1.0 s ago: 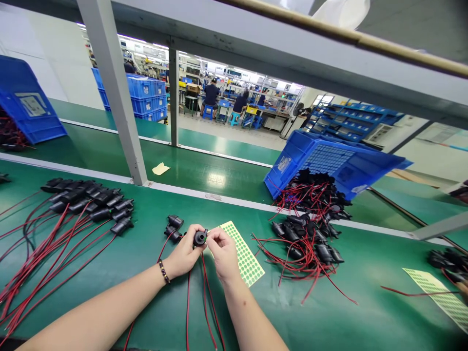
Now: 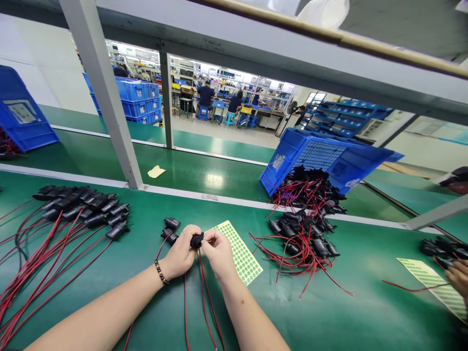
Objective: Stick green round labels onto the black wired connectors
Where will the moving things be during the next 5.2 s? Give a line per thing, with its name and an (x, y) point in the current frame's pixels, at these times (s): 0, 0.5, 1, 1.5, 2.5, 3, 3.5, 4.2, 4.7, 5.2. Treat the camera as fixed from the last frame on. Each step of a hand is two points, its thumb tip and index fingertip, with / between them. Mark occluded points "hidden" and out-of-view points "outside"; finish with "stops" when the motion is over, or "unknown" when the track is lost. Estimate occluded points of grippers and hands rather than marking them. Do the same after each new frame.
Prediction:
sheet of green round labels: (241, 253) (241, 253) (241, 253) (241, 253) (225, 269) (222, 268) (221, 267) (218, 267) (217, 269) (222, 268)
black connector with red wire: (196, 241) (196, 241) (195, 237) (99, 201) hidden hidden hidden hidden hidden hidden
left hand: (193, 247)/(202, 236) (196, 248)/(203, 240) (189, 242)/(199, 233) (109, 205)/(108, 200) (214, 234)/(217, 225) (220, 227)/(222, 231) (220, 226)/(223, 231) (219, 227)/(222, 231) (218, 226)/(221, 230) (182, 211)/(173, 211)
right hand: (203, 243)/(205, 242) (202, 246)/(208, 239) (201, 238)/(207, 237) (208, 232)/(211, 235) (230, 224)/(231, 226) (226, 228)/(223, 227) stops

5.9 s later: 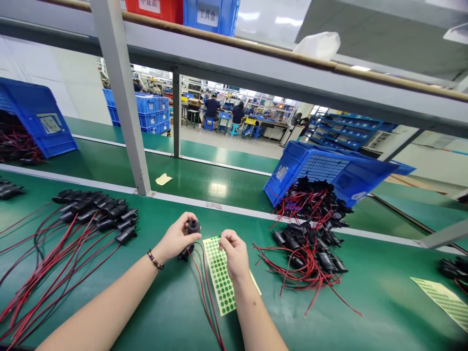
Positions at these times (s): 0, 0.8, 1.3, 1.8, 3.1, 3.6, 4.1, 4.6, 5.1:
black connector with red wire: (192, 228) (196, 235) (200, 235) (202, 242) (204, 248) (204, 247) (203, 245) (200, 244) (93, 197)
left hand: (200, 233)/(199, 222) (206, 242)/(203, 235) (205, 242)/(202, 233) (206, 248)/(208, 239) (200, 253)/(208, 246) (202, 254)/(210, 245) (206, 251)/(210, 244) (194, 250)/(205, 242) (104, 201)/(99, 194)
right hand: (222, 238)/(221, 242) (211, 243)/(212, 246) (216, 239)/(217, 241) (212, 245)/(211, 247) (209, 250)/(212, 250) (208, 252)/(214, 248) (210, 248)/(214, 246) (204, 249)/(210, 246) (208, 241)/(210, 246)

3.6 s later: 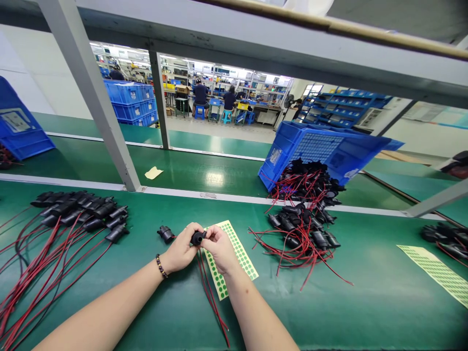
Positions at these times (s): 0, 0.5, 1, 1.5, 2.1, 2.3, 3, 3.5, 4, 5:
sheet of green round labels: (230, 261) (230, 261) (230, 261) (230, 261) (230, 261) (230, 261) (215, 267) stops
black connector with red wire: (197, 238) (197, 236) (195, 235) (76, 197) hidden hidden hidden hidden hidden hidden
black connector with red wire: (166, 234) (166, 234) (166, 234) (166, 234) (166, 234) (166, 234) (166, 234) (166, 234) (166, 234) (180, 230)
left hand: (197, 244)/(204, 235) (201, 242)/(204, 234) (188, 242)/(199, 232) (88, 200)/(81, 194) (173, 211)/(174, 209) (211, 230)/(204, 224) (212, 228)/(215, 227) (214, 226)/(218, 228) (199, 209)/(201, 204) (182, 229)/(190, 219)
right hand: (202, 242)/(208, 238) (204, 238)/(208, 236) (198, 239)/(205, 236) (202, 231)/(204, 236) (217, 222)/(219, 226) (225, 219)/(227, 223) (221, 226)/(218, 225) (220, 226)/(218, 226) (222, 224)/(221, 226) (212, 226)/(214, 228)

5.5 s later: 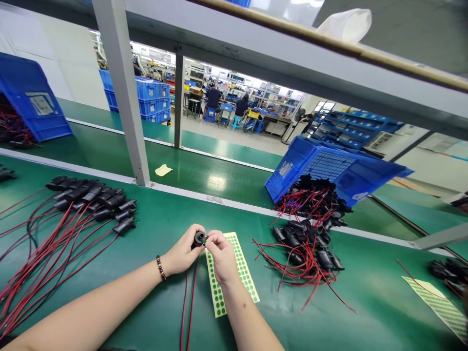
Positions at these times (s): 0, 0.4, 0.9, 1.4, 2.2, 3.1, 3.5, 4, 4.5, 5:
black connector with red wire: (199, 238) (200, 241) (200, 241) (200, 240) (200, 242) (132, 202) hidden hidden hidden hidden
left hand: (202, 245)/(206, 235) (203, 247)/(206, 236) (201, 248)/(205, 236) (199, 247)/(204, 236) (200, 247)/(205, 237) (137, 208)/(141, 196) (143, 206)/(142, 195) (218, 243)/(213, 233) (214, 243)/(212, 235) (214, 239)/(216, 235)
right hand: (207, 242)/(209, 245) (207, 242)/(208, 246) (208, 243)/(209, 247) (208, 243)/(207, 247) (206, 246)/(210, 243) (214, 233)/(216, 234) (222, 230)/(224, 231) (229, 230)/(228, 230) (223, 238)/(219, 235) (225, 236)/(221, 233)

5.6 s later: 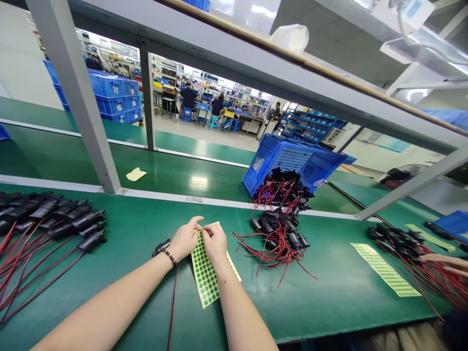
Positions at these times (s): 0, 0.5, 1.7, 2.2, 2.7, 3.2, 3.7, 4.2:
sheet of green round labels: (207, 270) (216, 262) stops
black connector with red wire: (162, 248) hidden (179, 241) (173, 240) (167, 240) (174, 240) stops
left hand: (197, 230)/(204, 219) (193, 222)/(195, 209) (180, 247)/(182, 233) unknown
right hand: (207, 231)/(202, 230) (208, 230)/(206, 231) (184, 240)/(193, 224) unknown

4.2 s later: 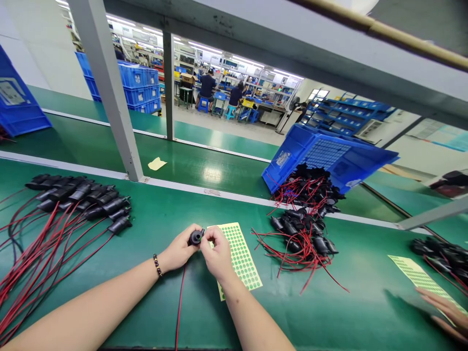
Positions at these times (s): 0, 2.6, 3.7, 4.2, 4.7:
black connector with red wire: (196, 237) hidden (110, 200) hidden hidden
right hand: (205, 239)/(205, 242) (193, 250)/(198, 251) (202, 233)/(204, 238) (202, 236)/(202, 238) (205, 243)/(208, 230)

